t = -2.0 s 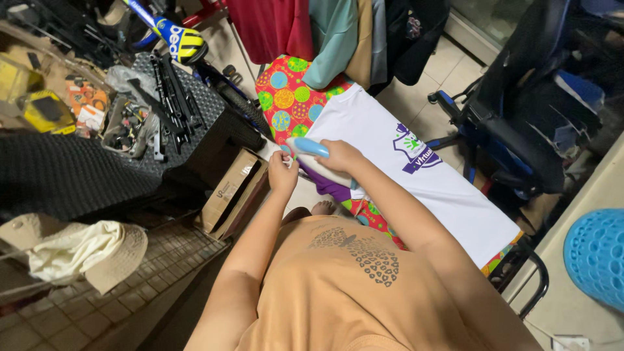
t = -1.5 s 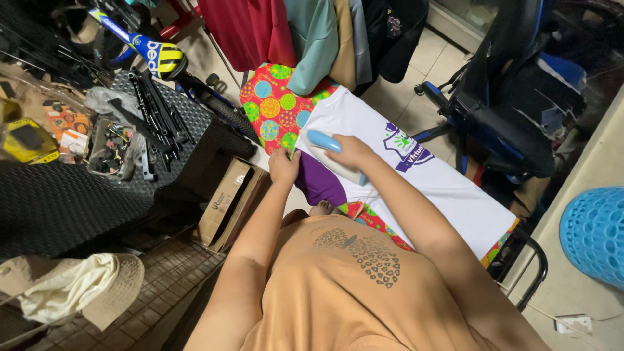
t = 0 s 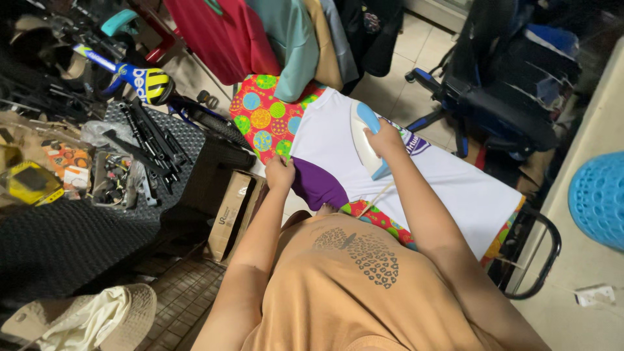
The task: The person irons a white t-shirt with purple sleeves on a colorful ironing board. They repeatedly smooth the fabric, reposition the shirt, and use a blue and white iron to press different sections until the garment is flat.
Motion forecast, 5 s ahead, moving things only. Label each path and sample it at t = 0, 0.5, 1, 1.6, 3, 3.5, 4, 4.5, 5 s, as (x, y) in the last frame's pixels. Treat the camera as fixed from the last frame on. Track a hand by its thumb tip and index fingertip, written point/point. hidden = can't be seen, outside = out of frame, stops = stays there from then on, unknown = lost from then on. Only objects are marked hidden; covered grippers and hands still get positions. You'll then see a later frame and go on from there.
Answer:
blue and white iron: (370, 138) (422, 181) (503, 227) (511, 247) (520, 248) stops
white t-shirt with purple sleeves: (400, 175) (395, 171) (392, 177) (401, 181) (385, 178) (387, 209) (369, 246) (379, 248) (401, 206)
left hand: (292, 160)/(284, 162) (353, 171)/(351, 167) (407, 184)/(406, 179) (404, 193)/(404, 187) (310, 168)/(316, 159) (286, 199)/(303, 186) (275, 228)/(290, 212) (275, 199)/(293, 181) (290, 167)/(310, 151)
right hand: (365, 130)/(374, 127) (429, 177)/(436, 174) (517, 226)/(525, 227) (530, 247)/(547, 250) (452, 249)/(449, 240) (493, 295)/(489, 272) (486, 295)/(473, 275) (516, 282)/(499, 267) (539, 258)/(524, 235)

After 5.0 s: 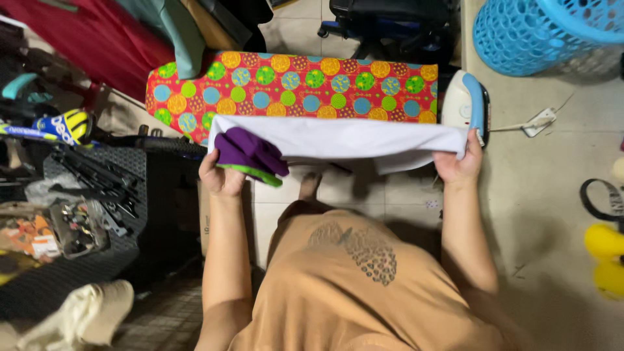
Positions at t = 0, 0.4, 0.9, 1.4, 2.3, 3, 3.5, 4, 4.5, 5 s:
blue and white iron: (465, 105) (465, 105) (465, 105) (465, 105) (465, 105) (465, 105) (465, 105) (561, 10) (553, 34) (476, 53)
white t-shirt with purple sleeves: (331, 141) (343, 133) (342, 122) (337, 119) (325, 123) (330, 124) (337, 120) (343, 116) (327, 109) (327, 109)
left hand: (213, 151)/(226, 130) (223, 72)/(234, 73) (296, 92)/(293, 105) (290, 58)/(284, 51) (212, 123)/(210, 127) (305, 88)/(305, 74) (299, 80)/(295, 74) (334, 90)/(334, 70) (375, 102)/(379, 80) (372, 101)/(375, 80)
right hand: (475, 130)/(457, 117) (465, 100)/(450, 96) (432, 123)/(441, 117) (427, 131)/(450, 117) (433, 139)/(448, 132) (423, 104)/(430, 90) (434, 94)/(445, 87) (471, 104)/(488, 90) (470, 122)/(484, 127) (415, 112)/(427, 110)

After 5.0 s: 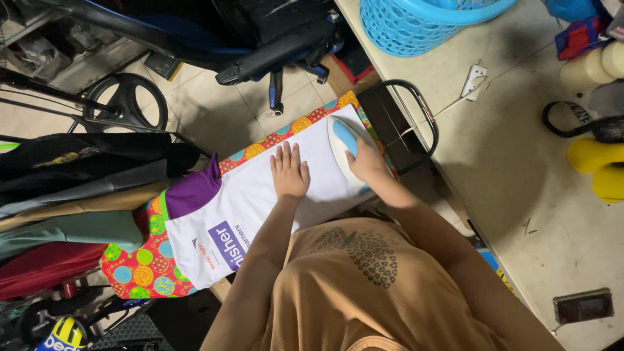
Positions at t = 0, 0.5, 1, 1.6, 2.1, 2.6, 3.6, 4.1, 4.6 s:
blue and white iron: (349, 153) (355, 148) (353, 138) (359, 134) (376, 164) (357, 126) (338, 157) (341, 145) (364, 137)
left hand: (304, 164)/(295, 144) (304, 164)/(295, 144) (304, 165)/(295, 146) (303, 166)/(295, 147) (304, 165)/(295, 146) (305, 167)/(295, 147) (274, 194)/(260, 178) stops
right hand: (347, 152)/(357, 141) (356, 149)/(367, 139) (354, 134)/(366, 125) (359, 129)/(370, 120) (378, 168)/(388, 160) (357, 122)/(367, 110) (335, 156)/(343, 139) (339, 144)/(348, 130) (364, 136)/(376, 123)

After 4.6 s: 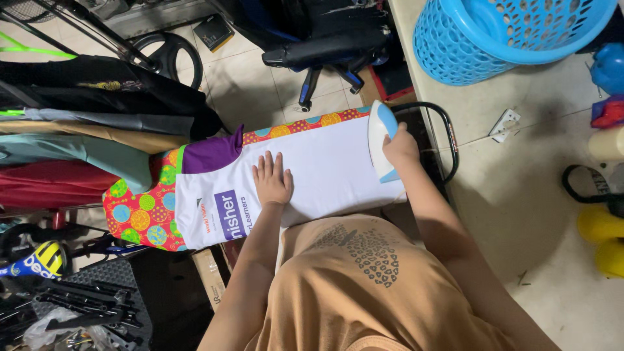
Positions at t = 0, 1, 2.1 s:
blue and white iron: (385, 140) (337, 154) (269, 158)
left hand: (287, 172)/(278, 154) (266, 184)/(257, 166) (187, 187)/(183, 193)
right hand: (386, 137)/(400, 128) (337, 151)/(346, 136) (279, 159)/(274, 149)

